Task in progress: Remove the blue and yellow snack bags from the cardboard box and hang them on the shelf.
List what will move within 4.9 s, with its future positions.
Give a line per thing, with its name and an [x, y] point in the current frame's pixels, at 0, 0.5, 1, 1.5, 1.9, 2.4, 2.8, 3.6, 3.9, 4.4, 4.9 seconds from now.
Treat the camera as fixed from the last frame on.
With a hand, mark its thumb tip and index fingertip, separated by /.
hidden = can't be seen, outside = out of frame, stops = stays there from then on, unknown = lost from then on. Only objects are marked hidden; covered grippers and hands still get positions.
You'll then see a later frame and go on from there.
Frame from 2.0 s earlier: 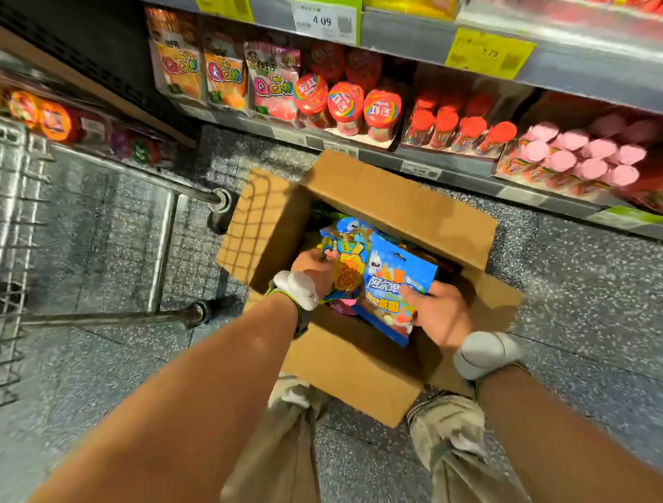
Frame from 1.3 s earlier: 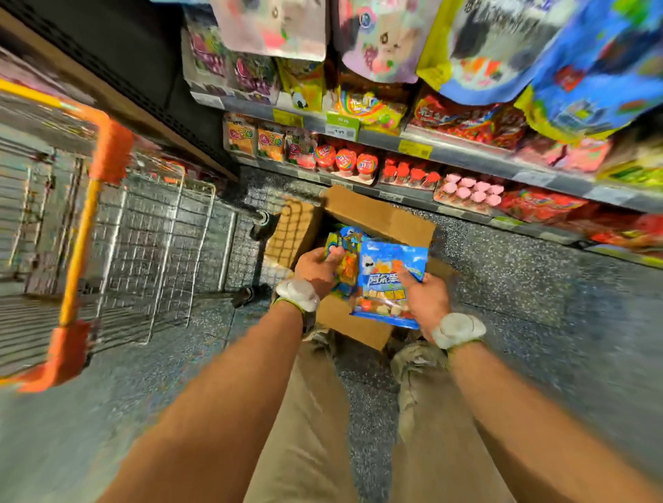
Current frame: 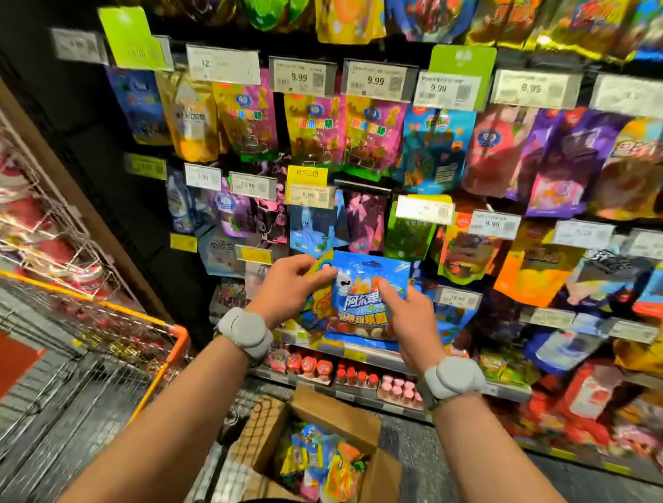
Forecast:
blue Alpenliebe snack bag: [365, 301] [376, 208] [389, 154] [461, 126] [583, 119] outside outside outside outside outside outside
yellow and blue Chupa Chups snack bag: [319, 301] [322, 220] [329, 160] [391, 132] [492, 96] [583, 69] outside outside outside outside outside
left hand: [334, 269]/[311, 286] [344, 170]/[335, 186] [355, 103]/[343, 120] [444, 54]/[415, 72] [536, 21]/[516, 30] outside outside outside outside outside outside
right hand: [378, 273]/[373, 294] [393, 178]/[386, 193] [408, 114]/[410, 137] [504, 61]/[487, 83] [659, 50]/[622, 75] outside outside outside outside outside outside

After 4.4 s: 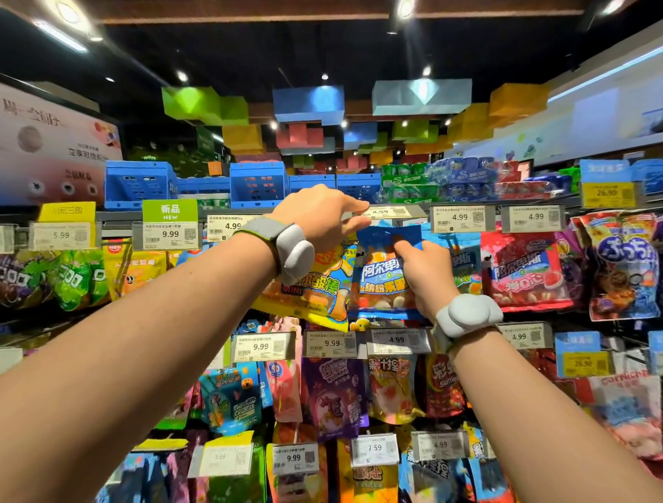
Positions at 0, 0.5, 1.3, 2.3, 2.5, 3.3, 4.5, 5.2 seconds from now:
blue Alpenliebe snack bag: [385, 273] [383, 273] [372, 264] [370, 265] [359, 262] stops
yellow and blue Chupa Chups snack bag: [316, 282] [317, 283] [314, 284] [300, 303] [287, 310] [204, 348] [183, 352] [293, 319]
left hand: [371, 216]/[370, 200] [373, 221]/[369, 204] [371, 223]/[369, 205] [350, 238]/[350, 212] [330, 239]/[313, 247] [229, 280]/[233, 259] [160, 343]/[162, 347] [237, 250]/[237, 226]
right hand: [395, 244]/[413, 255] [398, 247]/[412, 256] [385, 249]/[391, 251] [386, 268]/[393, 283] [355, 254]/[345, 284] [232, 306]/[214, 327] [192, 316]/[200, 321] [300, 289]/[306, 293]

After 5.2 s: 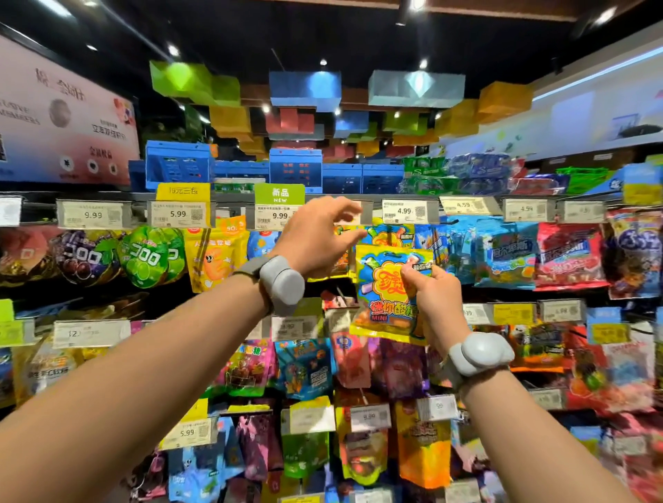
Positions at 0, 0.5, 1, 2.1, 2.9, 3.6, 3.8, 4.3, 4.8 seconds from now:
yellow and blue Chupa Chups snack bag: [392, 294] [411, 284] [412, 276] [393, 260] [394, 254] [395, 251] [395, 251] [395, 251] hidden
left hand: [366, 231]/[359, 210] [396, 224]/[391, 185] [394, 210]/[391, 201] [395, 191]/[389, 201] [395, 205]/[390, 199] [370, 237]/[368, 226] [340, 267]/[341, 264] [252, 388]/[262, 392] outside
right hand: [400, 267]/[404, 271] [421, 257]/[427, 271] [422, 250]/[426, 267] [414, 236]/[415, 238] [422, 248]/[426, 258] [397, 263]/[395, 270] [366, 284]/[363, 289] [288, 397]/[284, 407] outside

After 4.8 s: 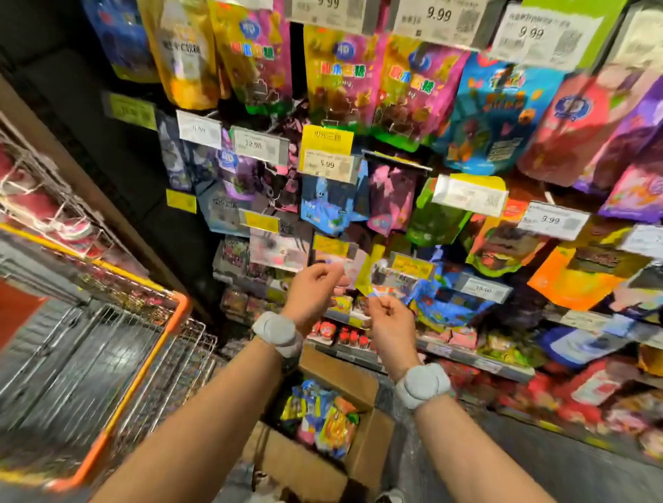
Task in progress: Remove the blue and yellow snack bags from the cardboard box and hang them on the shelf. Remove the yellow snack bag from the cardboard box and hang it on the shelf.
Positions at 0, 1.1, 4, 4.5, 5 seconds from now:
yellow and orange Chupa Chups snack bag: hidden [332, 403] [331, 407] [342, 415] [359, 398]
yellow and orange Chupa Chups snack bag: hidden hidden [298, 406] [333, 388] [356, 361]
left hand: [342, 268]/[347, 278] [295, 410]/[299, 418] [307, 410]/[304, 418] [334, 407]/[328, 406] [352, 375]/[344, 377]
right hand: [370, 297]/[369, 315] [352, 439]/[349, 444] [333, 400]/[336, 403] [343, 399]/[339, 401] [364, 371]/[356, 374]

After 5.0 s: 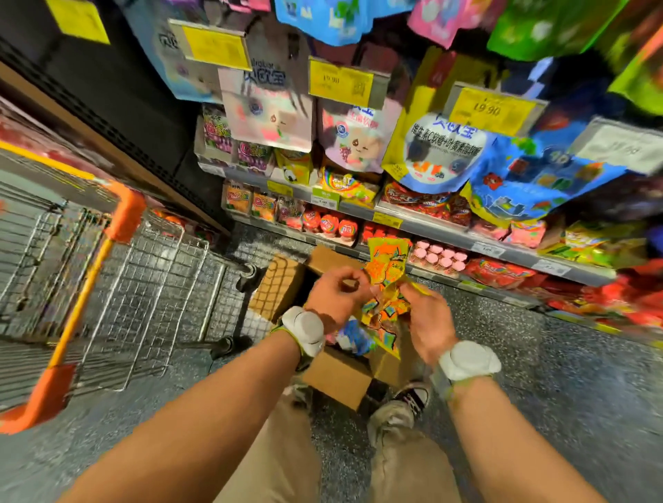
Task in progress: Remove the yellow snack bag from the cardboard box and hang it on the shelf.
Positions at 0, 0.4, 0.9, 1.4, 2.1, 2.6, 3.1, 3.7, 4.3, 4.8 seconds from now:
yellow and orange Chupa Chups snack bag: [387, 316] [416, 305] [471, 253] outside hidden hidden hidden hidden hidden hidden
yellow and orange Chupa Chups snack bag: [384, 270] [395, 246] [394, 172] [454, 30] hidden hidden hidden hidden hidden hidden
left hand: [378, 289]/[367, 292] [396, 269]/[365, 234] [411, 169]/[381, 174] [458, 49]/[442, 47] unknown
right hand: [394, 282]/[384, 285] [418, 260]/[409, 265] [486, 176]/[463, 196] outside/[651, 37] unknown

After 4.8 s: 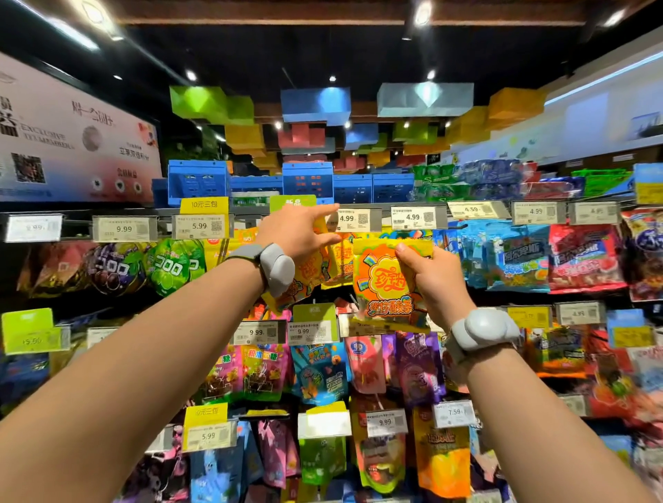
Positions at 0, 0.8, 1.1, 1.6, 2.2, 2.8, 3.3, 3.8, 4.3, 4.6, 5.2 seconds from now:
yellow and orange Chupa Chups snack bag: [391, 284] [368, 266] [347, 253] [338, 240] [342, 246] [335, 244] [336, 246] [336, 246] [336, 246] [336, 246] hidden
yellow and orange Chupa Chups snack bag: [304, 270] [298, 263] [293, 260] [290, 256] [297, 258] [293, 260] [295, 264] [310, 277] [311, 279] [323, 277] [338, 290]
left hand: [344, 234]/[338, 201] [338, 223]/[325, 223] [337, 216]/[338, 211] [340, 218]/[338, 212] [339, 219]/[335, 214] [339, 220]/[336, 213] [335, 223]/[328, 221] [331, 225]/[333, 224] [308, 213]/[298, 242] [307, 207]/[302, 236] [327, 237]/[324, 256]
right hand: [395, 246]/[392, 256] [378, 245]/[385, 263] [363, 242]/[369, 253] [361, 239]/[362, 246] [357, 229]/[361, 237] [365, 241]/[370, 229] [361, 260]/[353, 272] [369, 247]/[361, 286] [344, 246]/[330, 263] [321, 263]/[324, 267] [348, 274]/[349, 272]

